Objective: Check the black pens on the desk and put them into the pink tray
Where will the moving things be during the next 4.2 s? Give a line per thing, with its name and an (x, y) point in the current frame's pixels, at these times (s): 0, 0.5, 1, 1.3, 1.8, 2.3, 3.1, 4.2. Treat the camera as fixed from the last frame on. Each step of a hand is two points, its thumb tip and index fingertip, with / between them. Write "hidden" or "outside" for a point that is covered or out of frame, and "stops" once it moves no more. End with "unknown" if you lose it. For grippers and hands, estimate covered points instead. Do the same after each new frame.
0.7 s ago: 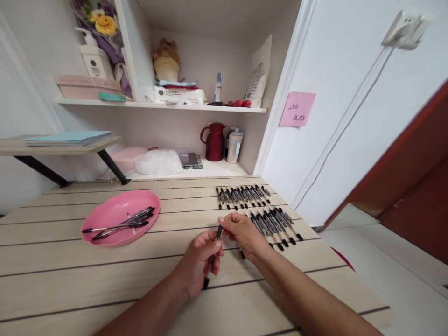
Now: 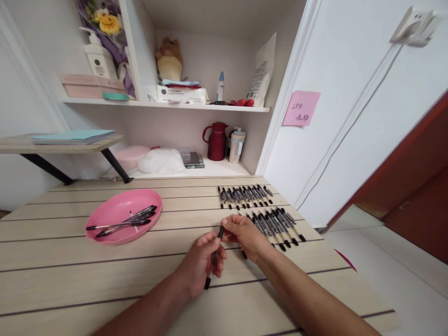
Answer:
black pen: (214, 258) (215, 256) (212, 253) (211, 252) (210, 253) (210, 253) (225, 239) (236, 239)
left hand: (222, 238)/(223, 242) (222, 238)/(223, 243) (220, 237)/(223, 236) (219, 237)/(222, 235) (219, 237)/(222, 235) (219, 237)/(223, 235) (227, 228)/(223, 218) (229, 226)/(226, 218)
right hand: (222, 219)/(225, 227) (223, 217)/(223, 224) (234, 212)/(237, 212) (242, 238)/(239, 238) (243, 243)/(239, 246) (240, 240)/(239, 242) (253, 259)/(251, 264) (258, 259)/(256, 264)

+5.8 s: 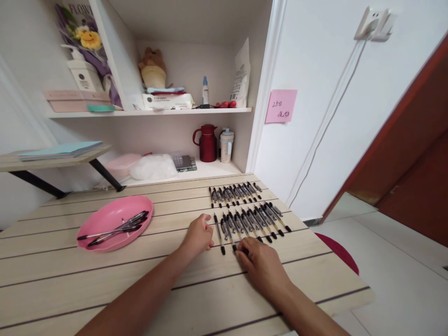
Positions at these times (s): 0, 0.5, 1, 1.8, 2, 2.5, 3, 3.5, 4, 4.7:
black pen: hidden hidden (123, 223) (201, 240) (201, 242) (194, 242) (190, 240) (188, 235) stops
clear pen cap: hidden hidden hidden (211, 213) (214, 206) (220, 204) (212, 208) (201, 194) stops
left hand: (215, 228)/(212, 218) (130, 221)/(134, 218) (124, 222)/(117, 226) (210, 229)/(216, 233) (209, 232)/(216, 231) (199, 228)/(205, 223) (194, 225)/(198, 218) (191, 222)/(195, 216) (192, 221)/(197, 217) (192, 221)/(193, 221)
right hand: (244, 252)/(242, 257) (239, 251)/(240, 257) (238, 251)/(238, 258) (210, 212)/(214, 223) (215, 206)/(216, 215) (223, 199)/(224, 201) (214, 212)/(214, 211) (206, 194)/(206, 190) (205, 192)/(205, 187) (209, 183)/(210, 183)

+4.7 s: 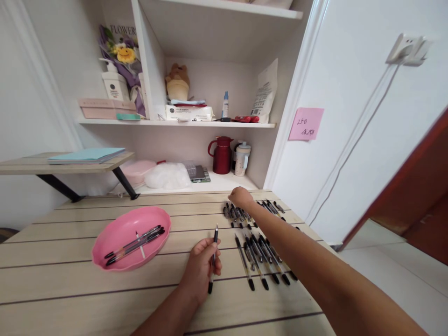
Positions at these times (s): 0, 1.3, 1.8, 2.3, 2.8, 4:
right hand: (230, 198)/(230, 199) (217, 226)/(220, 235) (218, 225)/(219, 236) (227, 209)/(228, 212) (231, 220)/(231, 220) (243, 239)/(244, 242)

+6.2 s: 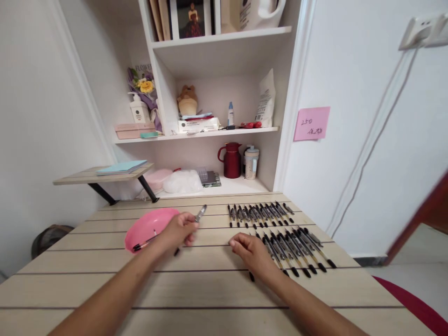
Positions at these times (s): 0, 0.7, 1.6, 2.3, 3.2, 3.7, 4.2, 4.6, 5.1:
black pen: (190, 230) (235, 263) (217, 251) (217, 252) (217, 251) stops
clear pen cap: (202, 212) (246, 236) (231, 205) (227, 211) hidden hidden hidden hidden hidden
left hand: (190, 220)/(188, 223) (241, 253)/(247, 261) (221, 238)/(224, 234) (221, 238)/(225, 234) (221, 237)/(225, 234) (220, 235)/(219, 237) (222, 236)/(221, 241) stops
right hand: (234, 245)/(235, 254) (242, 230)/(243, 243) (231, 210)/(231, 212) (229, 207)/(229, 204) (228, 211)/(230, 207) (216, 211)/(214, 222) (218, 219)/(222, 224) (219, 215)/(221, 222) (219, 215)/(223, 224)

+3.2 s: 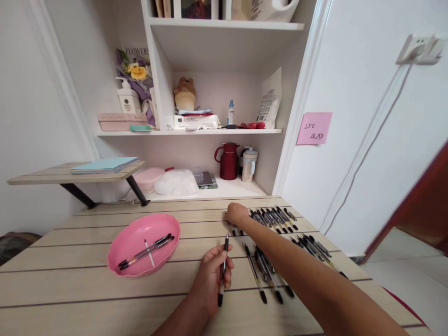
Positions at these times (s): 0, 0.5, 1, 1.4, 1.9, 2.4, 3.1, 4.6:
black pen: (223, 271) (221, 265) (224, 269) (224, 266) (223, 267) (223, 265) (226, 235) (216, 231)
left hand: (228, 253)/(231, 248) (228, 251)/(226, 253) (231, 253)/(228, 258) (230, 251)/(230, 255) (229, 251)/(228, 257) (228, 250)/(227, 251) (229, 224)/(231, 225) (217, 221)/(219, 220)
right hand: (228, 217)/(229, 212) (220, 221)/(217, 234) (225, 232)/(228, 236) (226, 227)/(226, 234) (225, 226)/(229, 236) (224, 227)/(225, 232) (230, 203)/(229, 204) (231, 225)/(229, 226)

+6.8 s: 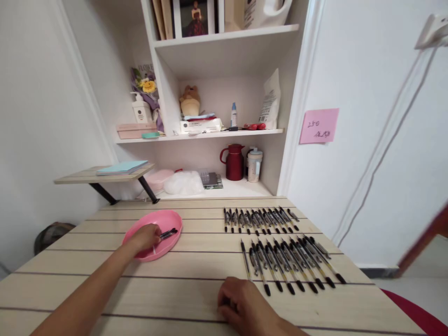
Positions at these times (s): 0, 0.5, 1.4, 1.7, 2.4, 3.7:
black pen: (160, 238) (189, 236) (215, 267) (208, 256) (209, 257) (210, 260)
clear pen cap: (171, 232) (197, 214) (243, 222) (225, 213) (224, 217) hidden
left hand: (157, 240)/(160, 237) (194, 227)/(193, 231) (220, 251)/(225, 247) (213, 243)/(215, 238) (214, 242)/(217, 239) (213, 244)/(217, 251)
right hand: (229, 313)/(222, 312) (223, 263)/(221, 254) (244, 217)/(241, 219) (225, 211)/(225, 212) (225, 211)/(225, 208) (214, 224)/(213, 230)

